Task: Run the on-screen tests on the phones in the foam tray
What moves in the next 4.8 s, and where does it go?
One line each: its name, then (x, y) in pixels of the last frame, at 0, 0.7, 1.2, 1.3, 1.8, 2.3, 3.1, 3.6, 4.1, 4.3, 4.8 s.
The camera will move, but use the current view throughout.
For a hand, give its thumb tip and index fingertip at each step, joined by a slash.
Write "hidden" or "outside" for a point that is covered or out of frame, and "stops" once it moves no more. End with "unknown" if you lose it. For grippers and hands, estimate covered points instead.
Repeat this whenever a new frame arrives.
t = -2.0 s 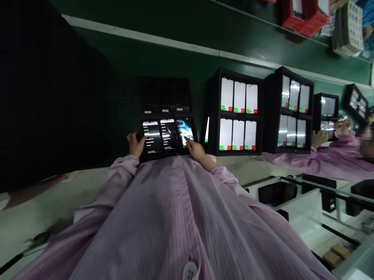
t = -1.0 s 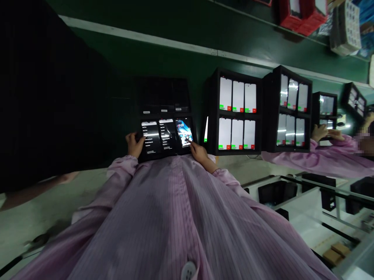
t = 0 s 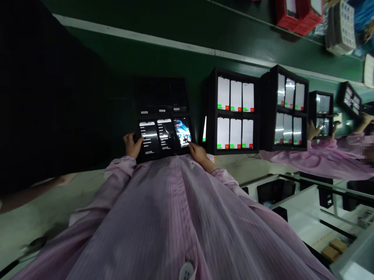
right hand: (187, 146)/(184, 141) (184, 140)/(181, 134) (187, 138)/(185, 133) (186, 138)/(184, 133) (185, 139)/(183, 133) (184, 140)/(181, 133) (188, 146)/(185, 142) (189, 146)/(186, 142) (188, 148)/(184, 142) (185, 149)/(181, 145) (184, 149)/(181, 144)

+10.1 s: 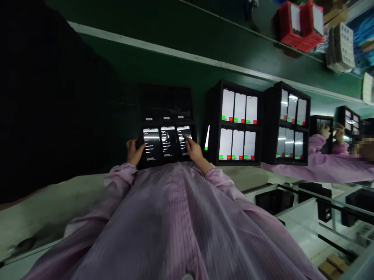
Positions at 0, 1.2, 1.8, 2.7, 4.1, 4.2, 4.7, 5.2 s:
left hand: (142, 144)/(138, 140) (143, 139)/(137, 134) (141, 140)/(137, 135) (142, 144)/(138, 139) (147, 156)/(139, 147) stops
right hand: (184, 141)/(181, 135) (182, 145)/(178, 139) (188, 147)/(186, 142) (170, 142)/(168, 137) (181, 158)/(178, 152) (177, 158)/(174, 154) (179, 154)/(175, 150) (182, 154)/(179, 150)

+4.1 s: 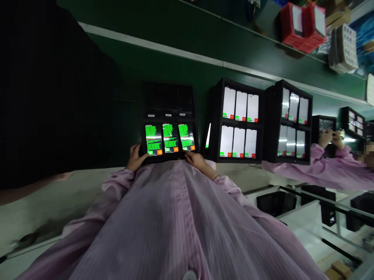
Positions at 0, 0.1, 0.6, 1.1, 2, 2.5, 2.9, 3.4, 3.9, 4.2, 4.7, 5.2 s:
left hand: (149, 153)/(141, 143) (149, 154)/(141, 144) (150, 152)/(141, 143) (150, 153)/(141, 143) (145, 149)/(141, 143) (144, 148)/(141, 140) (148, 150)/(140, 139) (148, 150)/(141, 140) (146, 150)/(141, 140) (145, 151)/(141, 142) (146, 132)/(138, 123) (166, 108)/(150, 91)
right hand: (183, 155)/(180, 150) (178, 155)/(175, 151) (180, 151)/(177, 148) (184, 152)/(181, 147) (169, 156)/(166, 151) (181, 153)/(177, 147) (179, 153)/(176, 147) (183, 152)/(180, 147) (189, 152)/(186, 147) (191, 146)/(188, 142) (186, 124)/(189, 118) (178, 115)/(190, 105)

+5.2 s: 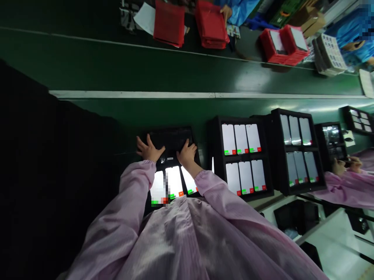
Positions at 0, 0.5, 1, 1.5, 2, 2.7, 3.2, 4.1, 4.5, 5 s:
left hand: (164, 147)/(147, 134) (161, 146)/(147, 132) (161, 146)/(146, 132) (162, 147)/(147, 131) (162, 147)/(147, 130) (157, 145)/(140, 130) (153, 157)/(142, 146) (146, 151)/(140, 146) (148, 158)/(141, 150) (151, 159)/(141, 149)
right hand: (177, 151)/(187, 139) (176, 148)/(186, 136) (177, 149)/(185, 132) (179, 146)/(188, 129) (174, 150)/(181, 135) (174, 152)/(175, 138) (170, 161)/(168, 155) (183, 148)/(183, 141) (178, 162)/(177, 154) (171, 164)/(170, 156)

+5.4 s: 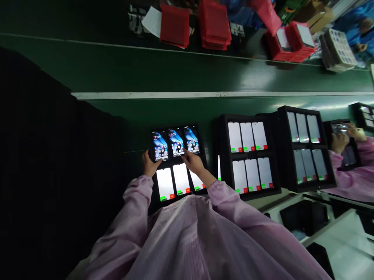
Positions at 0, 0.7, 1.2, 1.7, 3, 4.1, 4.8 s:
left hand: (160, 159)/(149, 148) (159, 156)/(149, 147) (155, 152)/(148, 147) stops
right hand: (181, 157)/(180, 149) (193, 154)/(192, 148) (189, 150)/(188, 144) (193, 154)/(191, 149) (190, 146)/(188, 142) (180, 148)/(179, 143) (175, 151)/(173, 146)

